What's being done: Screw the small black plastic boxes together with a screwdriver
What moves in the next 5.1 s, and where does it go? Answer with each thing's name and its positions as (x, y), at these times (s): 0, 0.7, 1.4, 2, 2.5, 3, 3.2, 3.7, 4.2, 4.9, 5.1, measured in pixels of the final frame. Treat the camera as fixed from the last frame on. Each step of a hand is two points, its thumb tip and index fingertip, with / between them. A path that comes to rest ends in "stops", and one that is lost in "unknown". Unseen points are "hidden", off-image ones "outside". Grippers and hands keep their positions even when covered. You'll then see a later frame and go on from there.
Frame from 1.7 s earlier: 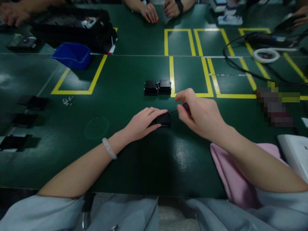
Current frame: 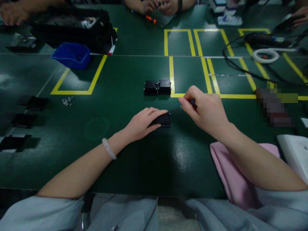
right hand: (179, 100)/(184, 102) (180, 103)/(177, 99) (179, 102)/(180, 101) (176, 105)/(179, 103) (180, 104)/(178, 100) (178, 105)/(176, 100) (179, 104)/(177, 101) (179, 105)/(176, 98) (177, 106)/(177, 103) (177, 106)/(177, 101) (180, 105)/(177, 98)

